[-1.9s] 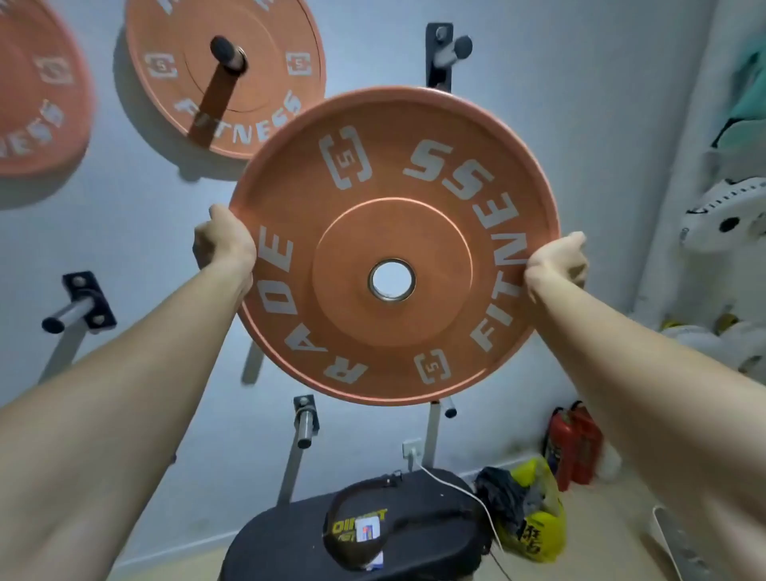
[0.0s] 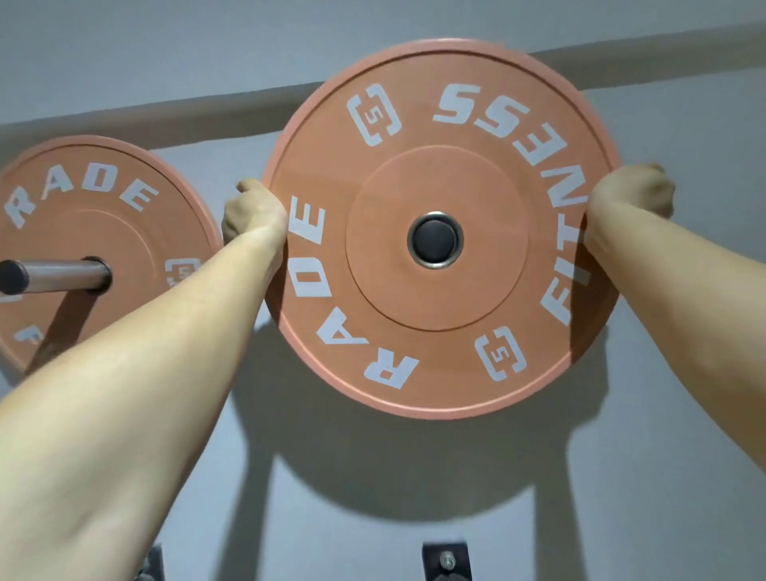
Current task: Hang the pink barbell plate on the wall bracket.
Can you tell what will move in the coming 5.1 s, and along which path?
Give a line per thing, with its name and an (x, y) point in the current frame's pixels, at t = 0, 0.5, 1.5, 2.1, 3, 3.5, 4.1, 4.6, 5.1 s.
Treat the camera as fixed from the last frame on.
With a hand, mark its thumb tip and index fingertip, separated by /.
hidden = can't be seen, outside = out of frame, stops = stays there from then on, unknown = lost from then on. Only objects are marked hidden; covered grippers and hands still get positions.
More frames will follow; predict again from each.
pink 5 kg barbell plate: (440, 234) (424, 246) (423, 245) (432, 245) (427, 243) stops
left hand: (231, 188)/(252, 204) (320, 184)/(291, 177) (316, 247)/(276, 248) (348, 311)/(318, 337) (351, 319)/(320, 343) (401, 301)/(376, 252) (392, 309)/(372, 256) (262, 336)/(244, 284) outside
right hand: (658, 175)/(635, 179) (524, 190)/(553, 155) (467, 275)/(512, 233) (436, 299)/(483, 236) (420, 316)/(480, 237) (411, 311)/(479, 236) (414, 313)/(483, 237) (351, 344)/(370, 325) (97, 368)/(149, 355)

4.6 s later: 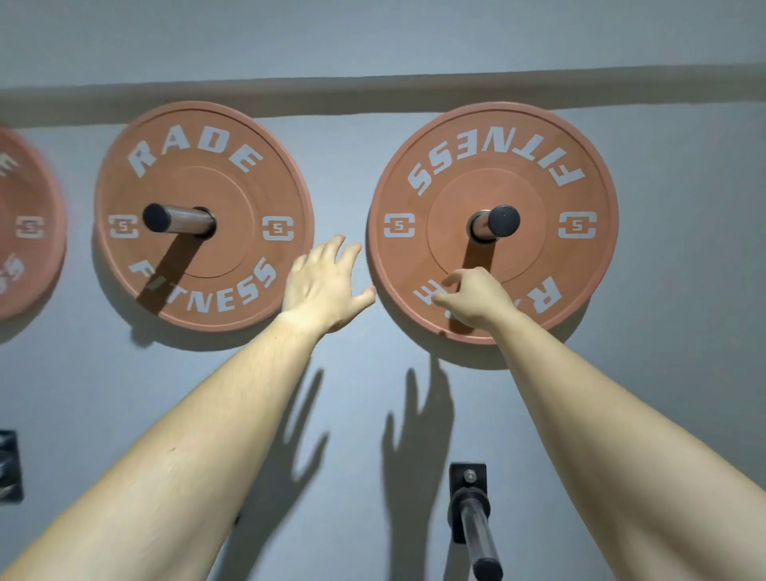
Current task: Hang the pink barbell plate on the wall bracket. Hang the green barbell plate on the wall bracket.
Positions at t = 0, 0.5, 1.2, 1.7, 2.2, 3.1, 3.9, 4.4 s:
left hand: (371, 283)/(354, 242) (162, 274)/(163, 237) outside unknown
right hand: (435, 296)/(444, 285) (280, 289)/(305, 285) outside unknown

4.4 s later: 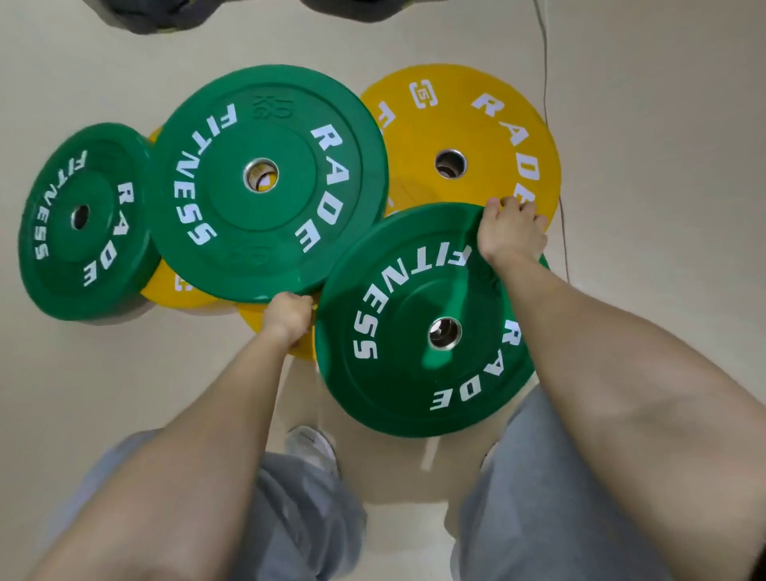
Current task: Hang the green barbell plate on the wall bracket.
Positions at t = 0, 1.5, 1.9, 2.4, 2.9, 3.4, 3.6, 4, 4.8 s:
green 10 kg barbell plate: (436, 323) (409, 250) outside outside outside hidden hidden hidden hidden
left hand: (308, 302)/(310, 318) (212, 248)/(251, 244) outside outside/(108, 2) outside/(93, 1) unknown
right hand: (498, 200)/(507, 207) (567, 82)/(556, 112) outside outside (561, 29)/(541, 37) unknown

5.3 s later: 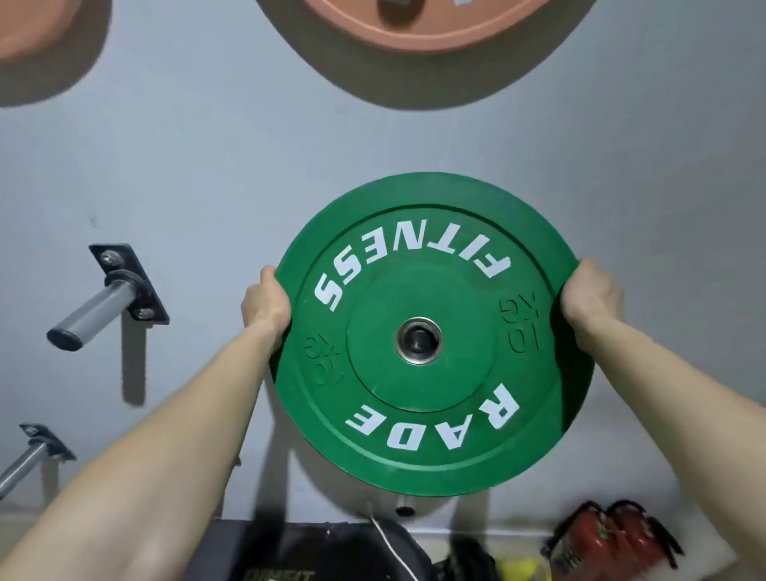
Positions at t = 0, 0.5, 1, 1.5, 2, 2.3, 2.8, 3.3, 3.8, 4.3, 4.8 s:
green 10 kg barbell plate: (425, 335) (426, 322) (419, 295) (417, 286) (415, 285) (414, 286) (414, 287) (413, 286) (410, 285) (409, 286) (403, 286)
left hand: (264, 277)/(284, 292) (264, 271)/(283, 282) (274, 252)/(283, 268) (274, 265)/(284, 266) (383, 188)/(361, 164) (432, 203)/(409, 163) (345, 233)/(314, 215) (403, 197)/(365, 162) (380, 202)/(357, 180) (327, 238)/(304, 227) (310, 281)/(289, 278)
right hand: (597, 271)/(574, 292) (600, 314)/(580, 322) (573, 279)/(554, 285) (566, 273)/(548, 281) (565, 259)/(546, 264) (548, 220)/(527, 236) (564, 279)/(542, 289) (523, 189)/(512, 204) (553, 256)/(540, 273) (547, 246)/(540, 252) (520, 278)/(543, 269)

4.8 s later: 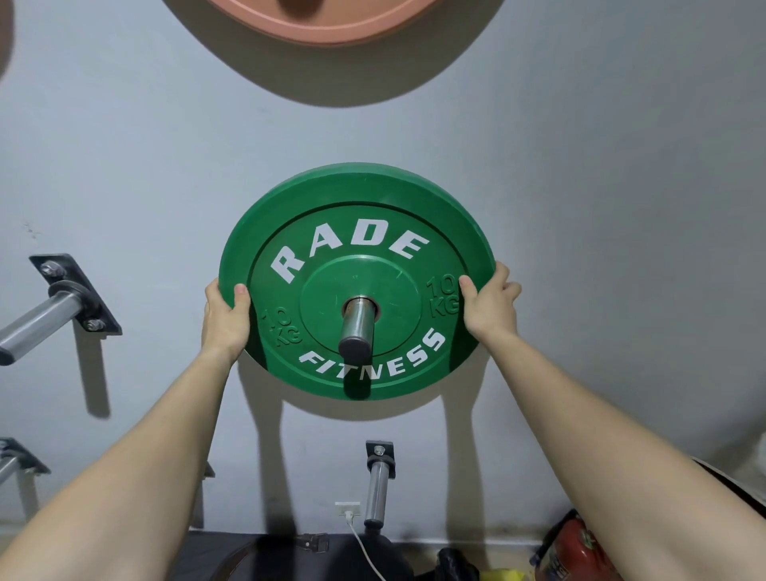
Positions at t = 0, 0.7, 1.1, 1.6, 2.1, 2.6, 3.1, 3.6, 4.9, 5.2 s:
green 10 kg barbell plate: (358, 287) (365, 286) (369, 286) (381, 292) stops
left hand: (245, 285)/(227, 283) (257, 276)/(227, 256) (241, 256)/(208, 238) (204, 310)/(203, 288) outside/(53, 565) unknown
right hand: (466, 277)/(493, 267) (467, 296)/(496, 299) (471, 287)/(502, 282) (411, 340)/(437, 336) outside unknown

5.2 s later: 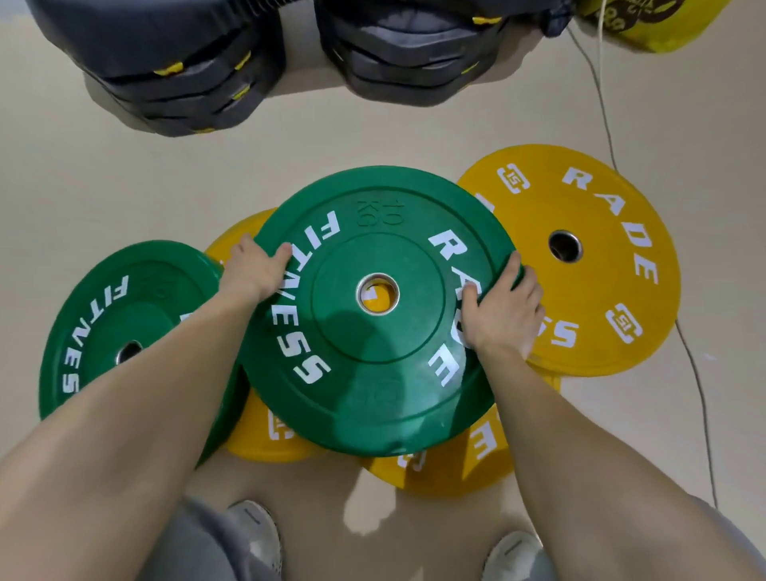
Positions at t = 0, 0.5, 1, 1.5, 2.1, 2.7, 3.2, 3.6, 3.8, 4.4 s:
green 10 kg barbell plate: (381, 305) (378, 304) (391, 298) (424, 277) (356, 206) (351, 203) (379, 217) hidden hidden hidden
left hand: (289, 241)/(246, 238) (302, 224)/(271, 251) (288, 216)/(255, 233) (246, 207)/(175, 207) (122, 172)/(76, 165) (71, 182)/(127, 180) (69, 189)/(103, 198) unknown
right hand: (474, 283)/(522, 256) (474, 282)/(517, 261) (529, 280)/(549, 271) (688, 235)/(631, 243) (655, 154)/(618, 180) (627, 198)/(591, 199) (689, 230)/(664, 248) unknown

